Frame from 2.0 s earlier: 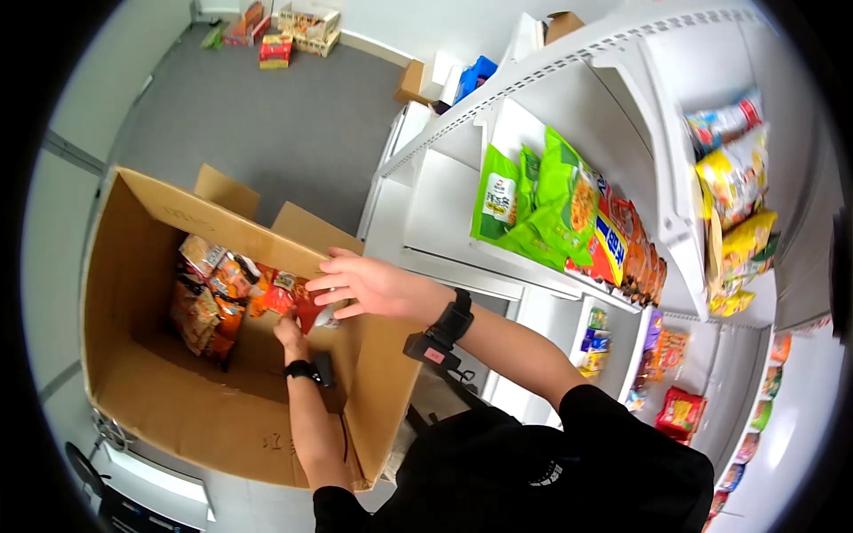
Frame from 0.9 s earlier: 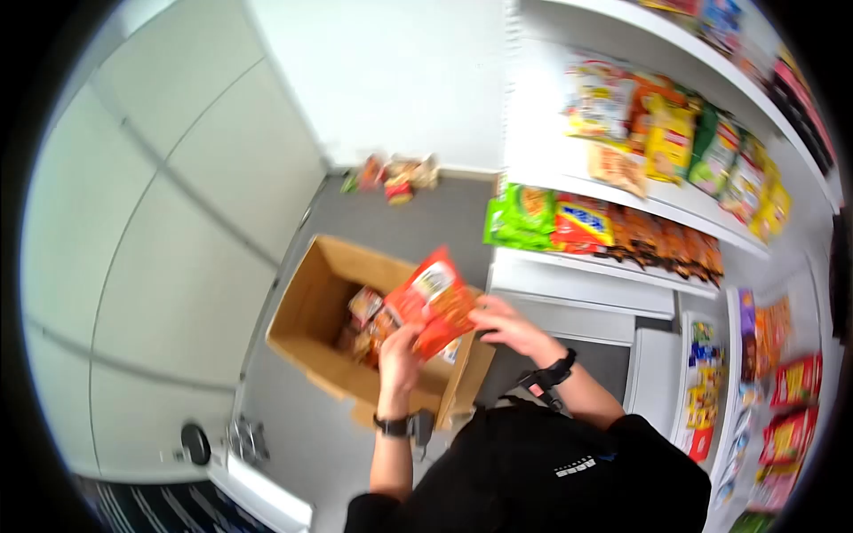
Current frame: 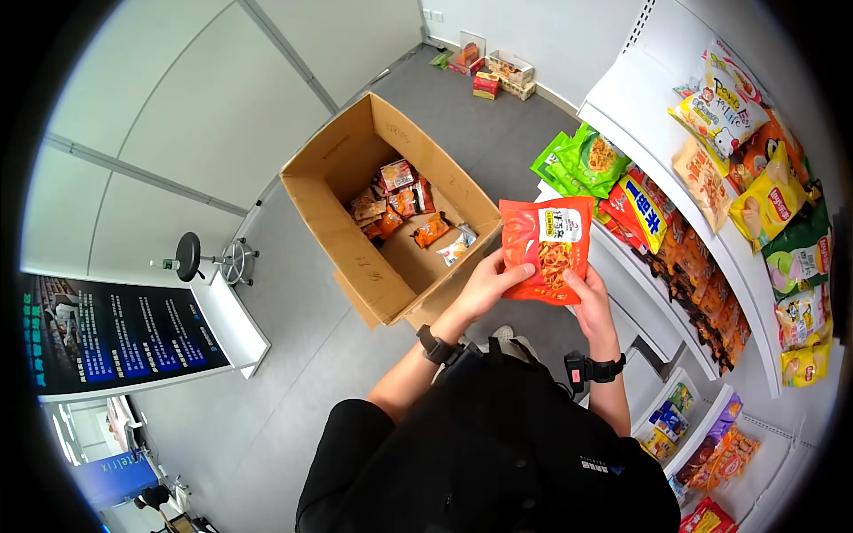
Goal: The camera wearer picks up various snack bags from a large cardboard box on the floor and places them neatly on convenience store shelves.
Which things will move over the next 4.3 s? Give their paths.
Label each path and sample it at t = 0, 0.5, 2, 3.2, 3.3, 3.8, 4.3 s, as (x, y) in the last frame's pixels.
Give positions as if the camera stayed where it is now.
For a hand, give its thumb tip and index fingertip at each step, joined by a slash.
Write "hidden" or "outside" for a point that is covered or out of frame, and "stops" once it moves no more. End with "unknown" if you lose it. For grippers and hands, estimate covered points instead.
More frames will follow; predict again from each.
bright red-orange snack bag: (545, 249) (549, 224) (636, 107) (633, 96) stops
left hand: (532, 266)/(533, 252) (537, 242)/(537, 226) (620, 94)/(603, 80) (404, 252)/(415, 259) (390, 268)/(401, 272) (360, 260)/(372, 263) (383, 202)/(394, 205)
right hand: (570, 271)/(564, 255) (575, 249)/(567, 233) (662, 181)/(660, 169) (556, 245)/(543, 245) (542, 252)/(529, 252) (502, 221)/(493, 224) (470, 184)/(465, 190)

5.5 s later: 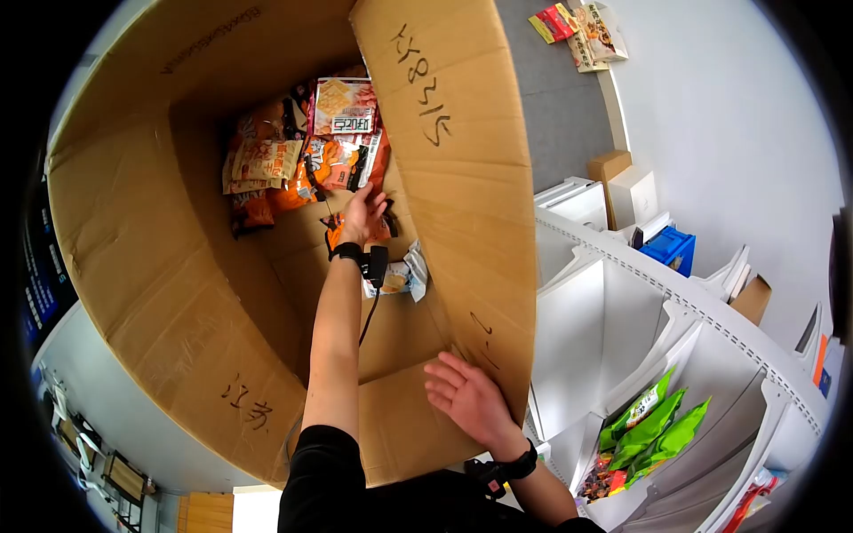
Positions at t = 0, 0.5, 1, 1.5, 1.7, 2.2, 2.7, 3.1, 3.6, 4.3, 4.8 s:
dark red snack bag with white label: (363, 163) (371, 201) (302, 352) outside outside outside outside outside outside (725, 532) (731, 528)
left hand: (367, 183)/(373, 183) (356, 211)/(366, 212) (322, 360)/(341, 361) outside outside outside outside outside unknown
right hand: (467, 367)/(440, 357) (485, 389)/(455, 372) (458, 479)/(428, 457) outside outside outside outside outside outside outside outside

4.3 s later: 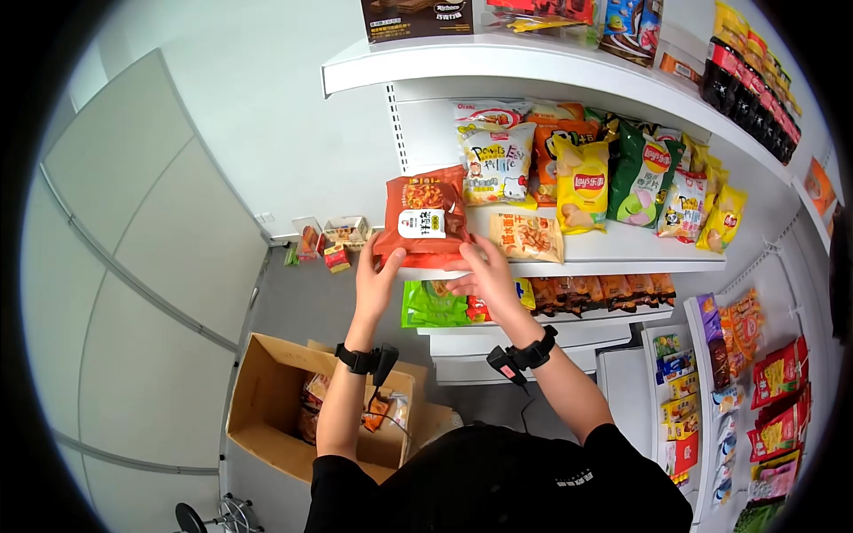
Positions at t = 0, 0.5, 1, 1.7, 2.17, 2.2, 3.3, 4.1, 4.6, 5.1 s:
small orange and black snack bag: (376, 413) (376, 413) (376, 413) (376, 413) (376, 413) (376, 413) (376, 413) (366, 412) (317, 410) (394, 425)
left hand: (401, 251)/(384, 233) (376, 361)/(359, 350) (366, 468)/(365, 462) (311, 480)/(320, 476) (303, 468)/(316, 465) (304, 467)/(317, 464) (354, 422)/(362, 427) (365, 424)/(368, 423) (322, 433)/(325, 429) (404, 475)/(403, 464)
right hand: (466, 245)/(466, 239) (489, 321)/(480, 313) (447, 388)/(438, 387) (355, 404)/(354, 406) (350, 394)/(350, 400) (352, 393)/(351, 399) (363, 351)/(370, 359) (361, 353)/(364, 362) (343, 392)/(351, 401) (411, 399)/(402, 409)

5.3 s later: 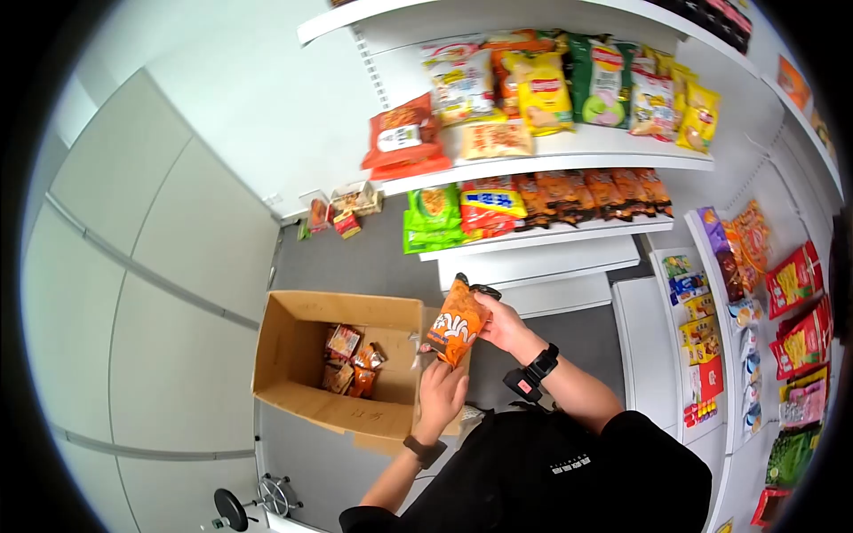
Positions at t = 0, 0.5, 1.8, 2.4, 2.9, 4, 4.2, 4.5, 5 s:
small orange and black snack bag: (456, 322) (612, 298) (578, 192) stops
left hand: (465, 379)/(460, 368) (611, 323)/(601, 315) (601, 186)/(599, 190) (605, 193)/(602, 198) (573, 265)/(575, 269) (384, 441)/(394, 434) (372, 436)/(382, 429) (345, 404)/(358, 398) (359, 365)/(372, 372)
right hand: (478, 294)/(470, 296) (645, 274)/(636, 277) (698, 247)/(684, 253) (707, 251)/(693, 257) (683, 266)/(672, 273) (449, 345)/(445, 359) (428, 344)/(426, 357) (406, 326)/(404, 338) (394, 316)/(396, 328)

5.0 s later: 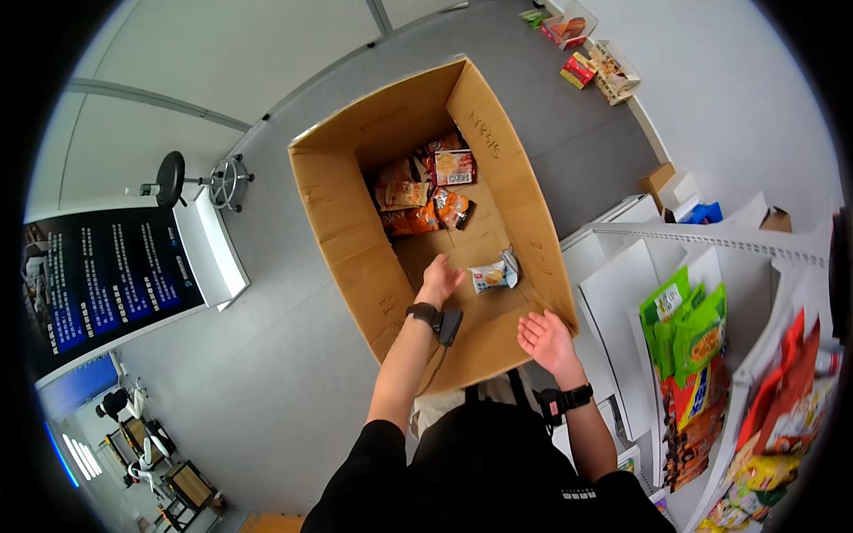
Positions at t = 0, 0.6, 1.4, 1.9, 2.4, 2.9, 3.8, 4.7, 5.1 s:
small orange and black snack bag: (411, 220) (411, 220) (482, 223) (461, 391) (568, 504) (604, 530) (687, 477) (689, 453) (689, 453)
left hand: (447, 254)/(446, 261) (409, 225)/(409, 227) (475, 225)/(481, 225) (450, 435)/(468, 425) outside/(525, 531) outside (607, 532)/(612, 515) (595, 525)/(597, 508) (570, 507)/(572, 493)
right hand: (549, 312)/(532, 317) (553, 297)/(535, 300) (559, 321)/(538, 321) (528, 449)/(500, 439) outside/(563, 514) outside (682, 497)/(686, 490) (674, 500)/(669, 483) (655, 496)/(647, 480)

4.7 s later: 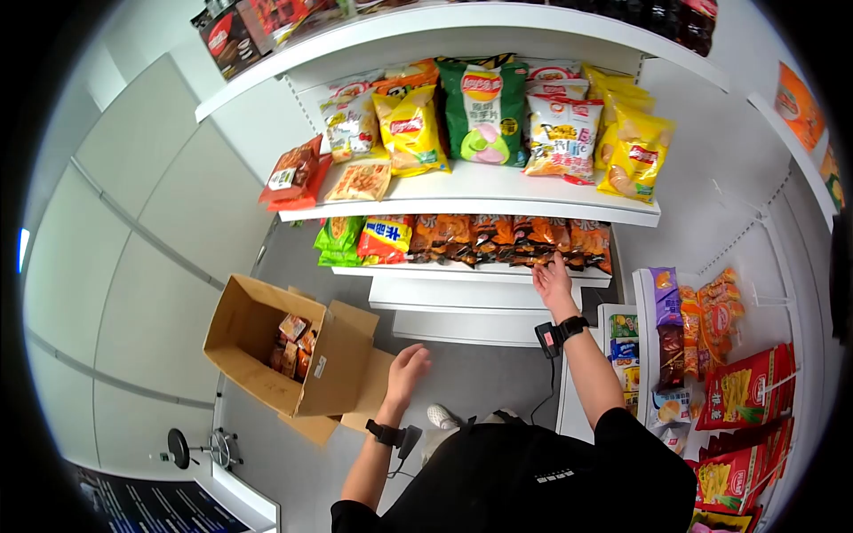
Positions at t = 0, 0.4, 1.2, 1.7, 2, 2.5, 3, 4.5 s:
small orange and black snack bag: (304, 362) (304, 362) (304, 362) (304, 362) (304, 362) (304, 362) (300, 364) (280, 299)
left hand: (423, 352)/(423, 347) (378, 364)/(384, 361) (270, 386)/(278, 386) (247, 349)/(261, 353) (279, 346)/(292, 354) (302, 352)/(312, 356) (308, 357)/(310, 356) (276, 331)/(280, 326)
right hand: (555, 251)/(545, 261) (481, 279)/(473, 290) (304, 321)/(309, 332) (301, 300)/(307, 310) (299, 301)/(306, 311) (298, 302)/(304, 314) (298, 303)/(304, 316) (289, 318)/(294, 310)

